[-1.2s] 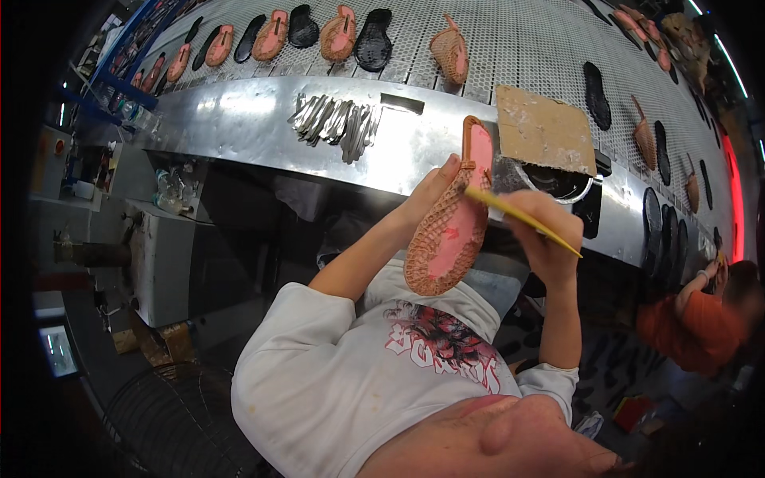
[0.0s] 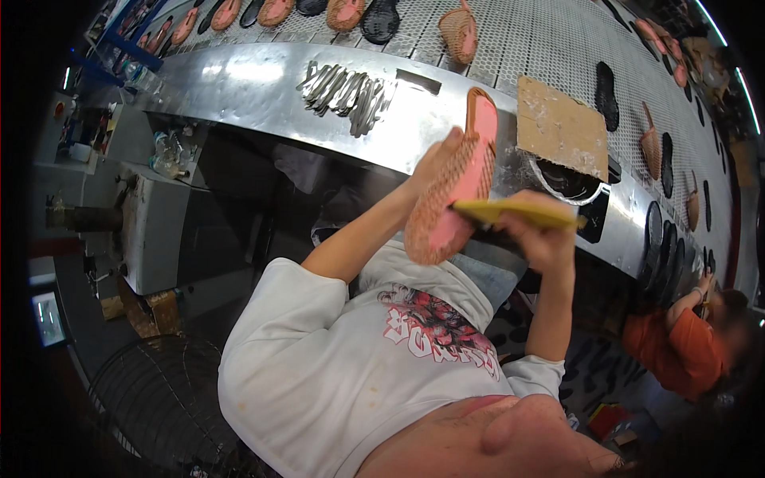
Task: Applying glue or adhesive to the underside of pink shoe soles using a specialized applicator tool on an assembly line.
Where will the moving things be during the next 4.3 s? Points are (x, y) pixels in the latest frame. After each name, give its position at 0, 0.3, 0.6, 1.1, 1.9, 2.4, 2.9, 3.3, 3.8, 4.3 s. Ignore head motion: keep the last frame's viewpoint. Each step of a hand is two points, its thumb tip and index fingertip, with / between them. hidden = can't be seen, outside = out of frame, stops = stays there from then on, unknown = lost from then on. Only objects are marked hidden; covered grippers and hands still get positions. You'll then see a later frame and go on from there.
pink-soled woven tan shoe: (454, 191) (434, 190) (321, 133) (303, 124) (303, 126) (352, 144) (375, 152) (379, 149) (376, 153) (370, 163)
yellow glue brush: (514, 213) (492, 223) (448, 130) (377, 115) (430, 101) (460, 114) (464, 108) (462, 114) (428, 133) (397, 152)
thin metal shank strip: hidden hidden hidden hidden (417, 111) (443, 120) (456, 111) (454, 119) (438, 120) (438, 120)
left hand: (451, 119)/(482, 146) (427, 133)/(460, 154) (297, 110)/(334, 101) (286, 107)/(319, 96) (284, 104)/(317, 96) (326, 105)/(369, 108) (351, 110)/(387, 120) (358, 107)/(390, 114) (358, 115)/(393, 126) (357, 118)/(394, 128)
right hand: (504, 220)/(506, 209) (491, 214)/(484, 199) (437, 130)/(429, 114) (389, 105)/(384, 106) (428, 105)/(428, 98) (455, 119)/(460, 114) (469, 118)/(475, 113) (470, 121)/(476, 115) (429, 131)/(421, 112) (410, 150)/(394, 125)

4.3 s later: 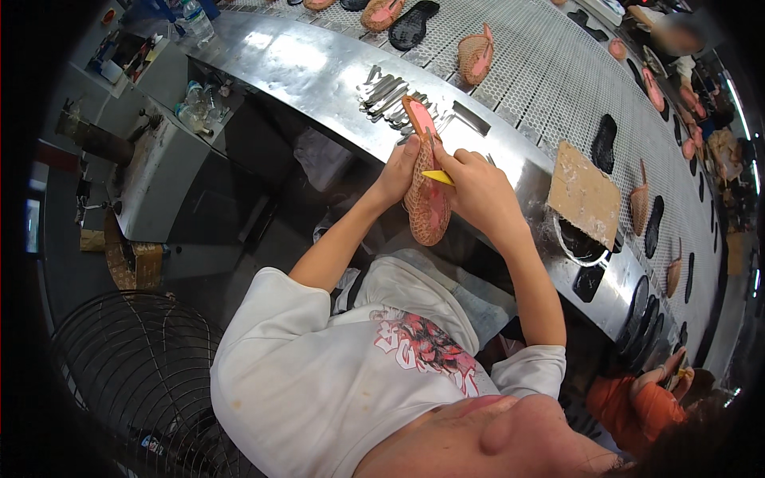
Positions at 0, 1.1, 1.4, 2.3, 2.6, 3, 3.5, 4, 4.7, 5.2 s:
pink-soled woven tan shoe: (427, 182) (531, 101) (524, 92) stops
yellow glue brush: (440, 177) (632, 264) (630, 263) (637, 260) (605, 248) (591, 264) (637, 291) (587, 259) (613, 249) (588, 272)
pink-soled woven tan shoe: (639, 207) (639, 207) (639, 207) (617, 197) (520, 311) (506, 329) (483, 283) (468, 212) (489, 224) (533, 249)
left hand: (412, 134)/(439, 154) (535, 74)/(524, 79) (589, 95)/(581, 95) (603, 164)/(607, 153) (521, 289)/(530, 289) (517, 308)/(517, 316) (494, 228)/(517, 260) (467, 152)/(492, 180) (490, 162)/(516, 193) (556, 189)/(565, 220)
right hand: (452, 179)/(445, 152) (634, 270)/(630, 264) (633, 265)/(628, 258) (641, 262)/(633, 253) (616, 266)/(602, 241) (597, 281)/(584, 258) (632, 305)/(631, 281) (588, 265)/(590, 256) (624, 253)/(613, 242) (577, 272)/(579, 263)

